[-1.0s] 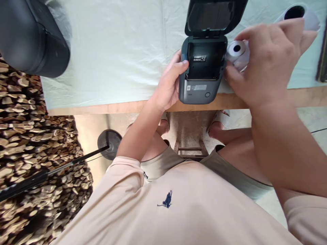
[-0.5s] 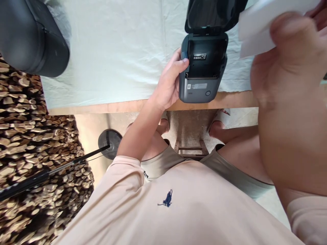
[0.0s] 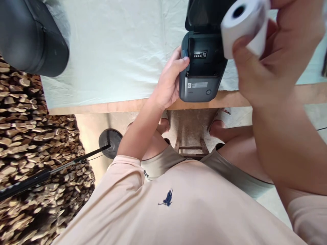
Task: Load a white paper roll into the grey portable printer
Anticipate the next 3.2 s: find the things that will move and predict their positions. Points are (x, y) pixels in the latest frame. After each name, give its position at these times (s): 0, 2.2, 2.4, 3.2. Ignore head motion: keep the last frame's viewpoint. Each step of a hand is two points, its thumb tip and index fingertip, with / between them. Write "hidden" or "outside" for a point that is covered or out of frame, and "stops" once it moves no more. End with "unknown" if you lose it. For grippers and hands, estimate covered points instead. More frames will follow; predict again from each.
white paper roll with narrow core: hidden (202, 67) (204, 68) (197, 90)
left hand: (188, 58)/(198, 40) (198, 81)/(184, 28) (197, 82)/(184, 30) (193, 63)/(190, 29)

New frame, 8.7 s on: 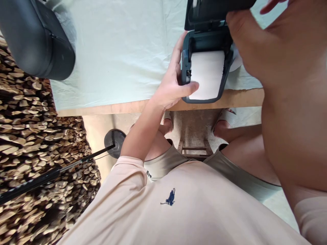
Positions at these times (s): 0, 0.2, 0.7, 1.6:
grey portable printer: (206, 65) (203, 58) (197, 66) (203, 58)
white paper roll with wide core: (207, 68) (204, 75) (202, 79) (198, 86)
right hand: outside (235, 55)/(222, 26) (209, 75)/(216, 22) (215, 82)/(231, 11)

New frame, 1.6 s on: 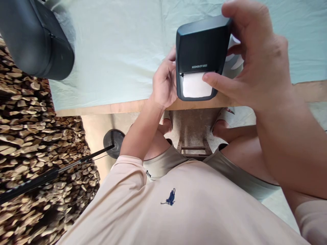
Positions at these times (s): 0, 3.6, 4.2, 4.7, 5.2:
grey portable printer: (201, 58) (196, 59) (201, 52) (201, 52) (199, 49)
white paper roll with narrow core: (234, 63) (196, 49) (201, 55) (203, 56) (195, 80)
white paper roll with wide core: (197, 85) (315, 9) stops
left hand: (181, 63)/(189, 60) (181, 49)/(192, 46) (196, 78)/(185, 35) (195, 82)/(181, 34) (188, 56)/(194, 34)
right hand: (213, 81)/(228, 11) (209, 56)/(198, 49) (237, 28)/outside (242, 19)/outside (210, 52)/(218, 1)

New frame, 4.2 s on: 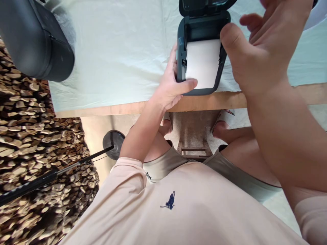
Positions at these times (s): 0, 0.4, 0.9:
white paper roll with narrow core: (203, 58) (204, 58) (197, 82)
left hand: (198, 80)/(186, 37) (197, 85)/(182, 37) (190, 59)/(195, 37)
right hand: (239, 32)/outside (245, 23)/outside (213, 56)/(220, 4)

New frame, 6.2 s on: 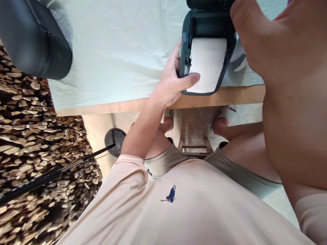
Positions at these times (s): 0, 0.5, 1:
grey portable printer: (207, 52) (200, 46) (200, 53)
white paper roll with wide core: (208, 58) (200, 71) (192, 88)
left hand: (199, 72)/(202, 33) (191, 63)/(190, 32) (187, 59)/(197, 39)
right hand: (265, 13)/outside (233, 40)/outside (209, 65)/(211, 2)

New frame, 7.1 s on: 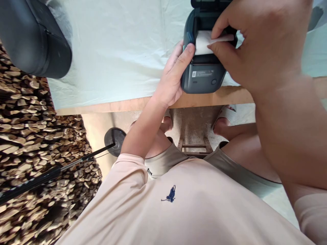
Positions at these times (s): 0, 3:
grey portable printer: (205, 58) (208, 49)
left hand: (192, 45)/(208, 37) (192, 50)/(203, 44)

